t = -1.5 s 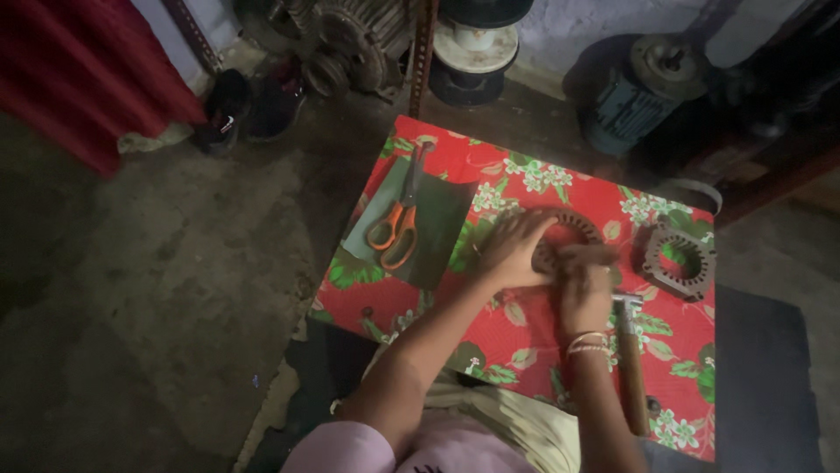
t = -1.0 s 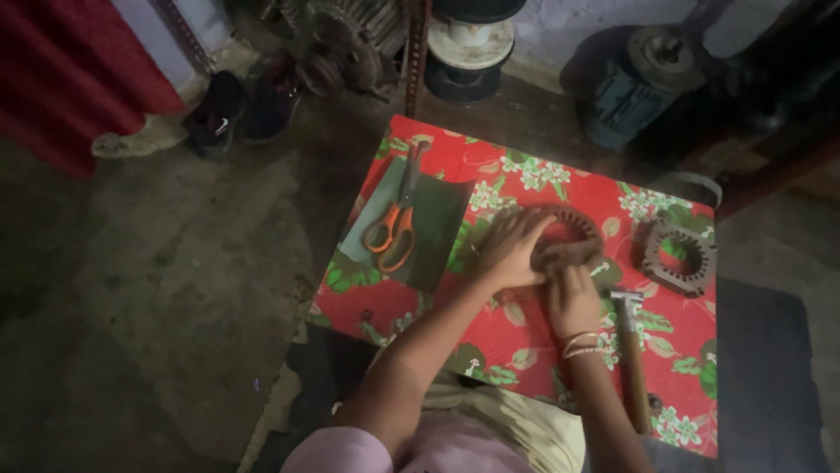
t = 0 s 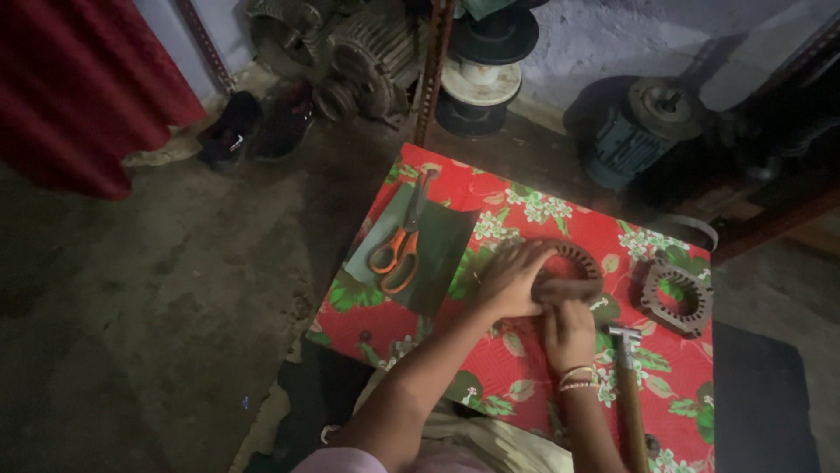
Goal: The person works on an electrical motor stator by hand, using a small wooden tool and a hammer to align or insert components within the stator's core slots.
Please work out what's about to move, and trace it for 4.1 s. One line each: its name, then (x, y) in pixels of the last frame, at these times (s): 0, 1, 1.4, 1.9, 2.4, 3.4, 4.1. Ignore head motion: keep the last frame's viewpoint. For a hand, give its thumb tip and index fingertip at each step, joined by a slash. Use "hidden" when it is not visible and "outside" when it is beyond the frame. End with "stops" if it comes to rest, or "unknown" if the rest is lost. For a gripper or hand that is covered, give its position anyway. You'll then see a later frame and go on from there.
small brown wooden tool: (568, 288) (572, 290) (572, 291) (575, 289) (578, 291) (581, 288) (594, 290)
right hand: (552, 306)/(552, 299) (562, 311)/(565, 296) (572, 310)/(571, 294) (569, 306)/(565, 291) (565, 311)/(565, 297) (572, 310)/(574, 298) (577, 303)/(571, 292)

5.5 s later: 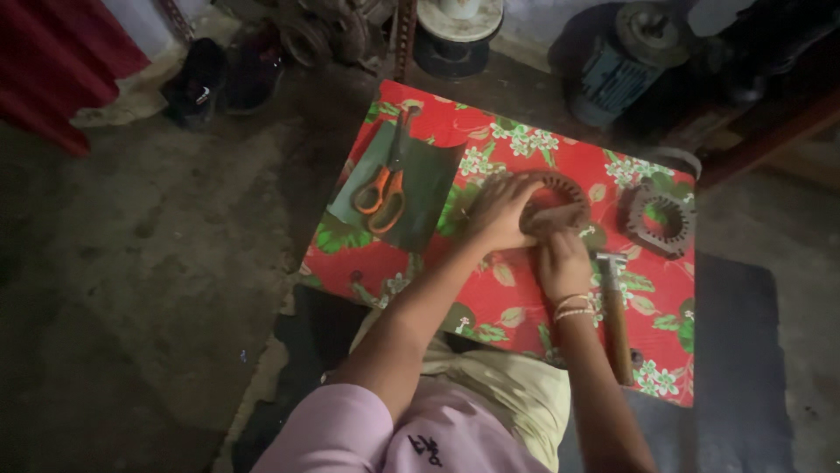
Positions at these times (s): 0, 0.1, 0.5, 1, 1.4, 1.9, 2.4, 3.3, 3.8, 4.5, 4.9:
small brown wooden tool: (555, 217) (577, 214) (557, 223) (558, 220) (571, 220) (569, 216) (562, 216) (580, 219) (580, 226) (564, 224) (582, 224)
right hand: (551, 242)/(554, 232) (559, 234)/(559, 227) (549, 244)/(550, 239) (550, 247)/(555, 241) (550, 244)/(555, 231) (557, 238)/(556, 224) (551, 240)/(556, 232) (571, 241)/(571, 229) (565, 240)/(562, 228) (550, 240)/(550, 230) (561, 248)/(561, 234)

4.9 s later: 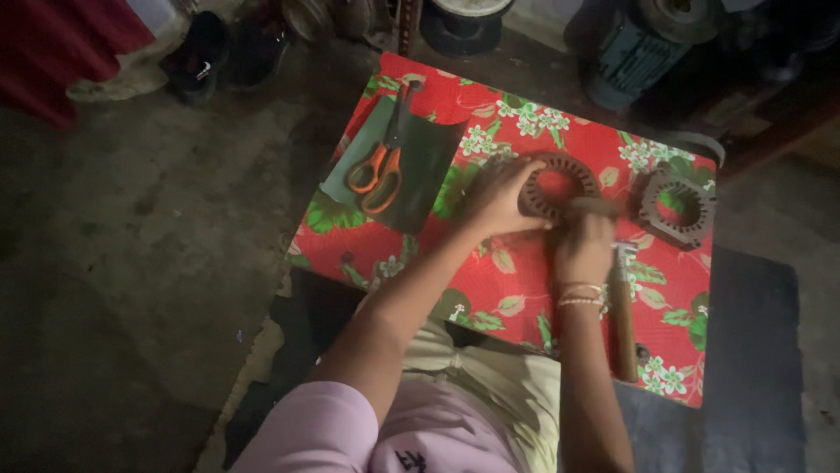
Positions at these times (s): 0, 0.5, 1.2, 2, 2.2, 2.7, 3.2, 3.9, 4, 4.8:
small brown wooden tool: (592, 208) (568, 204) (567, 202) (576, 205) (577, 204) (575, 205) (568, 206) (584, 209) (573, 211) (573, 209)

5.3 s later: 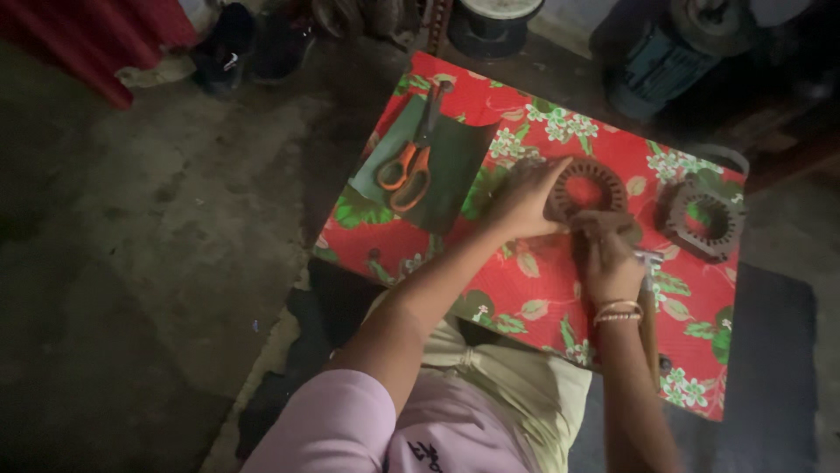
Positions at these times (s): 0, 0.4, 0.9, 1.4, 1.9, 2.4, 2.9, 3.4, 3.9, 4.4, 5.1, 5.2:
small brown wooden tool: (601, 219) (604, 216) (615, 210) (619, 212) (623, 214) (615, 212) (614, 211) (615, 215) (613, 210) (623, 218) (596, 217) (611, 216)
left hand: (566, 230)/(569, 156) (562, 231)/(565, 180) (562, 230)/(566, 187) stops

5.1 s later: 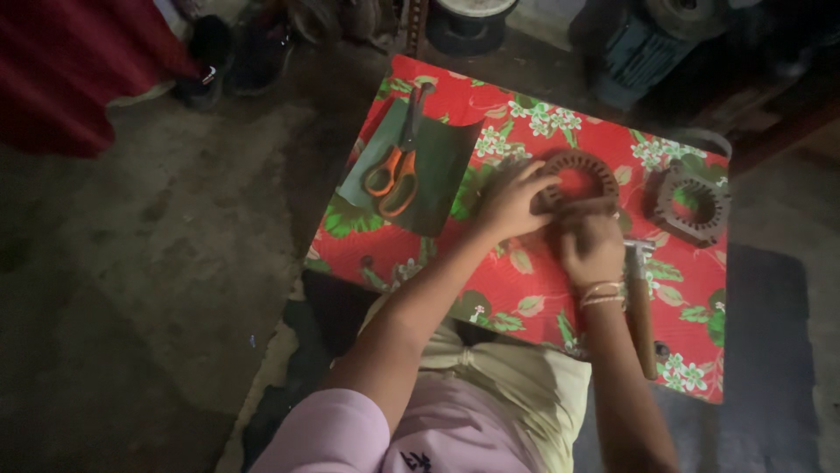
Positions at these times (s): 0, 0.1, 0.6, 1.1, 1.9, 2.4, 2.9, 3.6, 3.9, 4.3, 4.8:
left hand: (553, 217)/(557, 180) (552, 220)/(556, 182) (552, 220)/(556, 179) (552, 220)/(557, 180) (554, 220)/(557, 178) (554, 219)/(557, 179) (546, 215)/(558, 183) (540, 206)/(554, 182) stops

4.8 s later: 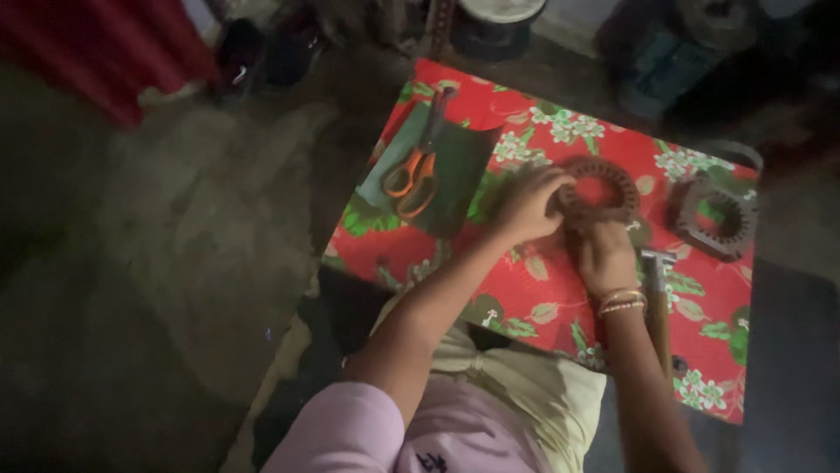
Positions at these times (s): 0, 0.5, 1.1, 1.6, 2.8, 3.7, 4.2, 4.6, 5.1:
left hand: (558, 211)/(570, 180) (556, 209)/(571, 188) (545, 206)/(567, 189) (547, 202)/(567, 188) stops
right hand: (594, 235)/(590, 222) (594, 236)/(595, 224) (595, 233)/(598, 218) (585, 232)/(587, 222) (578, 223)/(590, 222) (585, 224)/(590, 214) (581, 227)/(590, 215) (595, 218)/(601, 215) (582, 223)/(588, 213)

